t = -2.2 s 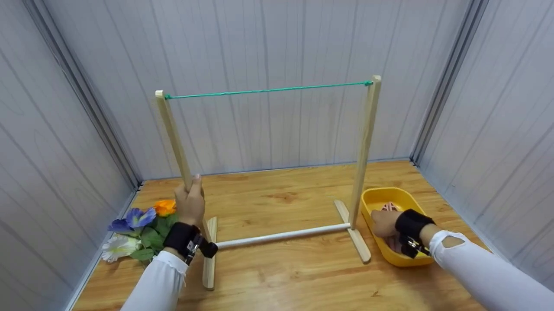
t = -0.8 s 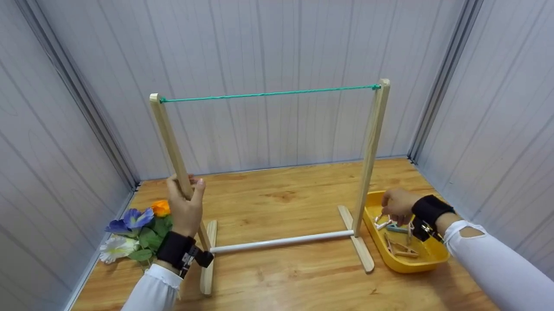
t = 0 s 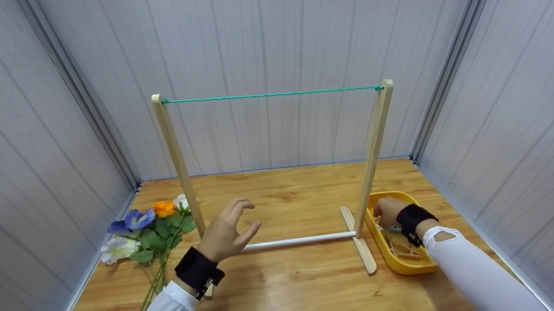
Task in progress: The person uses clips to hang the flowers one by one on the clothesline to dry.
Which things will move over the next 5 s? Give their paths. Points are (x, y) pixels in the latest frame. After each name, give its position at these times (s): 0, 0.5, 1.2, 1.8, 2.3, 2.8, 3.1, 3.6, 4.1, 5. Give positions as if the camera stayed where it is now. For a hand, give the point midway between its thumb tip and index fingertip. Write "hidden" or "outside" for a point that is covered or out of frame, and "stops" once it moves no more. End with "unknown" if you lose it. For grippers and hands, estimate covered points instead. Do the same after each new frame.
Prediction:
white clothespin: hidden hidden (387, 212) (389, 214) (354, 234) (322, 242) (311, 248) (304, 250) stops
left hand: (254, 213) (261, 225) (264, 228) (264, 232) (277, 238) (293, 247) stops
right hand: (377, 221) (379, 226) (388, 215) (387, 219) (353, 236) (320, 244) (310, 248) (303, 249) (302, 250) (306, 255)

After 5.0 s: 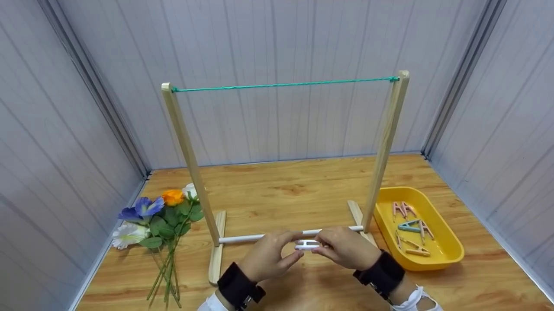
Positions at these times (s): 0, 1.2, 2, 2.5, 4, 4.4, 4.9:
white clothespin: (307, 245) (315, 238) stops
white rose with stem: (185, 212) (185, 212) (185, 212) (187, 212) (203, 214) (193, 208) (191, 204)
left hand: (300, 242) (181, 192) (178, 235) (179, 239) (190, 250) (192, 235) (182, 206)

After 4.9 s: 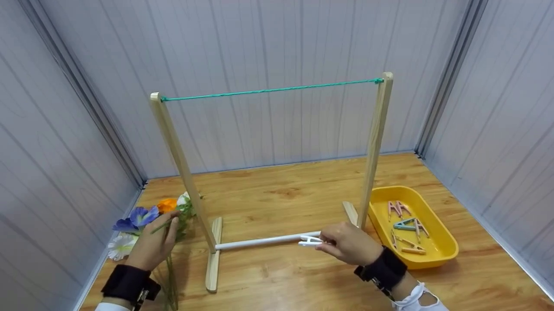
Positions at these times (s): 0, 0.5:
white rose with stem: (182, 212) (176, 228)
left hand: (177, 214) (167, 206)

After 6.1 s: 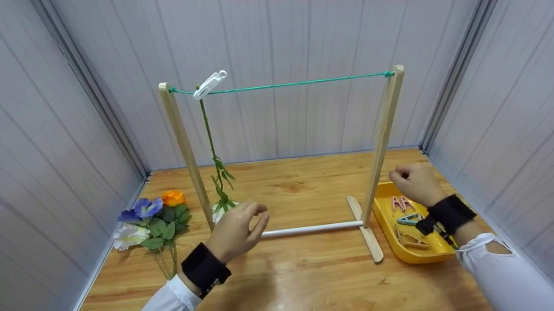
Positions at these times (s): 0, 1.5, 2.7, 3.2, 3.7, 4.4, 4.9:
pink clothespin: (397, 204) (393, 201) (339, 225) (312, 234) (309, 229) (305, 232) (309, 227)
left hand: (265, 213) (281, 233) (296, 228) (304, 237) (301, 230) (295, 227) (244, 220)
right hand: (394, 179) (396, 206) (337, 225) (309, 232) (307, 227) (311, 233) (317, 233)

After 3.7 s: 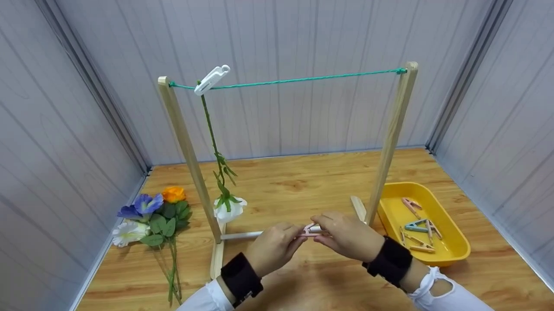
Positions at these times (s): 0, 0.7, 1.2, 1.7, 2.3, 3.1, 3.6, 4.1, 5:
pink clothespin: (312, 231) (307, 233) (312, 229) (315, 230) (315, 232) (314, 234) (314, 234) (317, 229) (316, 207)
red rose with stem: hidden hidden hidden hidden hidden (169, 213) (176, 206) (180, 188) (191, 205)
orange flower with stem: (173, 203) (173, 203) (173, 203) (173, 203) (173, 203) (181, 200) (188, 199) (208, 197) (209, 195)
left hand: (304, 231) (297, 228) (245, 220) (190, 221) (178, 244) (182, 235) (188, 215) (182, 198) (190, 176)
right hand: (310, 228) (314, 235) (320, 235) (321, 236) (322, 237) (322, 240) (322, 240) (324, 236) (323, 213)

